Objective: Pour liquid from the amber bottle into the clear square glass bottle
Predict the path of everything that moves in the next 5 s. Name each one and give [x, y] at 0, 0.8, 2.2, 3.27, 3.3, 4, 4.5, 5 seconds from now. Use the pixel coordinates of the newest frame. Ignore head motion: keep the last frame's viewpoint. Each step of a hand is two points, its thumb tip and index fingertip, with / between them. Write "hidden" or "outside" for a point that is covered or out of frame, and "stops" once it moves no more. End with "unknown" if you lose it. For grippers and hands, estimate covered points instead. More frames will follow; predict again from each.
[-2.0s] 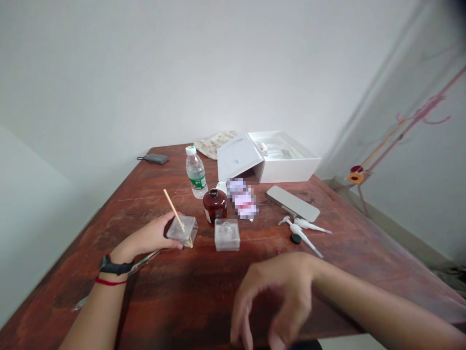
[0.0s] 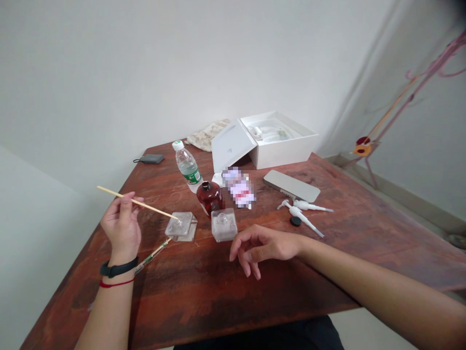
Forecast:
wooden chopstick: [138, 203] [141, 203] [103, 204] [164, 233] [163, 233] [167, 224] stops
left hand: [132, 196]/[134, 199] [135, 198]/[136, 202] [83, 197]/[97, 205] [172, 214]/[171, 218] [172, 215]/[171, 219] [134, 201]/[148, 221] [162, 204]/[172, 211] [176, 208]/[190, 216]
right hand: [243, 262]/[233, 265] [245, 271]/[231, 269] [246, 284]/[228, 281] [248, 290]/[230, 280] [248, 291]/[230, 280] [239, 239]/[265, 238] [243, 203]/[246, 210] [242, 207]/[249, 216]

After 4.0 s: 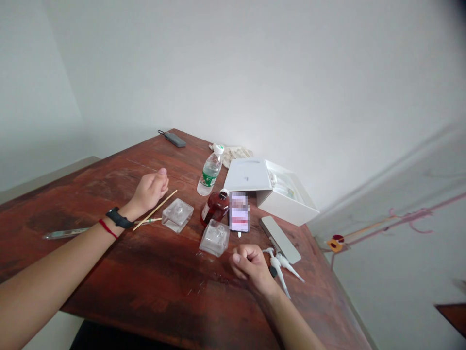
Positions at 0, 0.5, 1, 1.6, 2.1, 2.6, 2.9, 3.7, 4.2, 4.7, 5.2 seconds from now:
clear square glass bottle: [215, 238] [215, 238] [215, 238] [215, 238] [215, 238] [216, 238] [216, 238] [223, 246] [221, 248] [219, 248] [220, 255]
left hand: [167, 169]/[158, 191] [182, 184]/[182, 195] [188, 195]/[191, 209] [188, 195]/[188, 208] [186, 193]/[188, 206] [187, 192]/[190, 206] [187, 192]/[190, 207] [187, 193]/[190, 206] [188, 193]/[191, 203] [198, 199]/[198, 187] [220, 217]/[223, 187]
right hand: [234, 256]/[248, 269] [248, 228]/[242, 235] [245, 230]/[242, 241] [292, 254]/[262, 275] [254, 241]/[245, 250] [218, 253]/[228, 226] [220, 254]/[228, 226] [227, 263]/[227, 226] [226, 275]/[228, 224] [222, 274]/[223, 235] [224, 285]/[221, 239]

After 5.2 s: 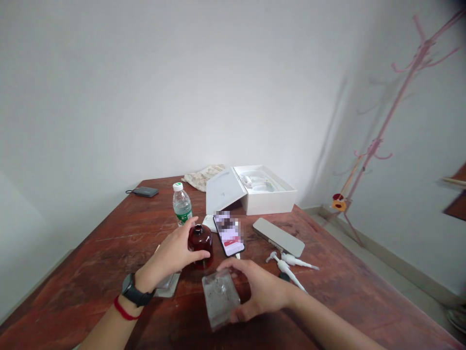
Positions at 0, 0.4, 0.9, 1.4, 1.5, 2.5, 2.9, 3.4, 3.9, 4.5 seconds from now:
amber bottle: [200, 244] [195, 250] [203, 278] [203, 276] stops
clear square glass bottle: [221, 298] [226, 301] [240, 281] [242, 272] [242, 272] [235, 302] [237, 314] [238, 331] [226, 308] [226, 297]
left hand: [206, 254]/[199, 220] [200, 258]/[195, 226] [214, 298]/[205, 254] [213, 294]/[205, 250] [213, 293]/[205, 250] [202, 312]/[188, 249] outside/[213, 312] outside/[227, 288] outside/[210, 278] [223, 346]/[207, 271]
right hand: [236, 336]/[216, 279] [243, 338]/[217, 273] [260, 301]/[238, 253] [258, 286]/[235, 245] [258, 286]/[234, 244] [261, 313]/[226, 269] [263, 314]/[222, 279] [269, 325]/[226, 284] [263, 330]/[223, 275] outside/[226, 269]

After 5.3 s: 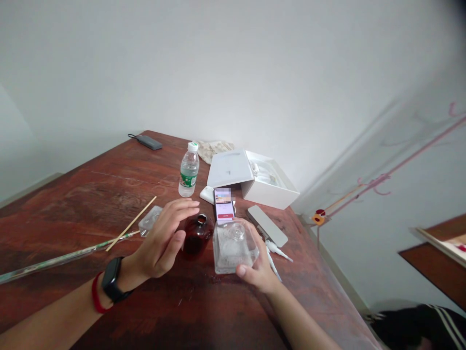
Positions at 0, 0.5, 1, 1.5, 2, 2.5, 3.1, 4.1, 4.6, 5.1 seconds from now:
clear square glass bottle: [234, 247] [232, 248] [230, 249] [233, 247] [248, 234] [254, 231] [253, 230] [255, 227] [252, 229] [251, 230]
left hand: [183, 235]/[200, 215] [178, 237]/[204, 217] [180, 231]/[202, 219] [195, 231]/[199, 199] [206, 243]/[206, 207] [207, 245]/[207, 210] [210, 247]/[210, 212] [212, 251]/[205, 208] [209, 246]/[205, 209] [209, 245]/[207, 210]
right hand: [236, 275]/[233, 224] [234, 278]/[229, 226] [231, 280]/[227, 225] [236, 274]/[236, 222] [253, 252]/[251, 215] [255, 250]/[259, 212] [255, 244]/[258, 211] [259, 239]/[264, 206] [253, 243]/[257, 210] [253, 243]/[256, 209]

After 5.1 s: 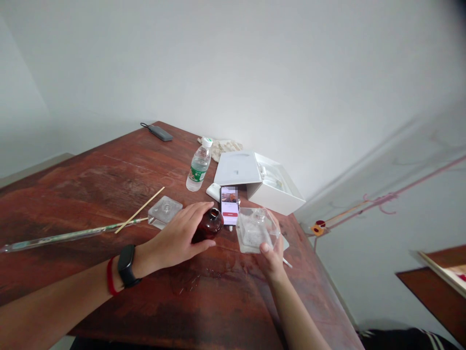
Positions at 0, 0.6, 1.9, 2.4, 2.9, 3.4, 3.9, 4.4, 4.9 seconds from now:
amber bottle: [209, 225] [210, 226] [209, 233] stops
clear square glass bottle: [257, 230] [254, 231] [245, 234] [247, 236] [250, 235] [251, 236] [251, 237] [253, 228] [256, 227]
left hand: [214, 239]/[216, 206] [215, 241]/[217, 206] [206, 245]/[222, 209] [210, 251]/[223, 209] [211, 252]/[222, 209] [210, 248]/[222, 212] [208, 249]/[223, 216] [212, 248]/[221, 211] [211, 249]/[217, 208]
right hand: [259, 243]/[263, 211] [256, 244]/[259, 213] [247, 252]/[247, 217] [247, 254]/[248, 215] [250, 253]/[252, 219] [251, 252]/[251, 218] [250, 253]/[249, 217] [250, 245]/[248, 209] [253, 243]/[248, 207]

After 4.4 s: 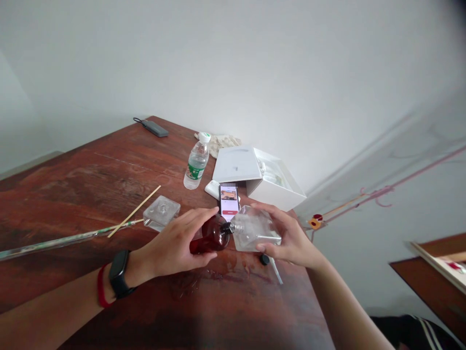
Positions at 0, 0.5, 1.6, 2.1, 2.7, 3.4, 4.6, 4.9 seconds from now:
clear square glass bottle: [256, 228] [259, 228] [263, 226] [264, 228] [265, 230] stops
right hand: [253, 246]/[250, 209] [257, 245]/[251, 207] [261, 248]/[253, 206] [262, 250]/[254, 207] [265, 253]/[254, 208] stops

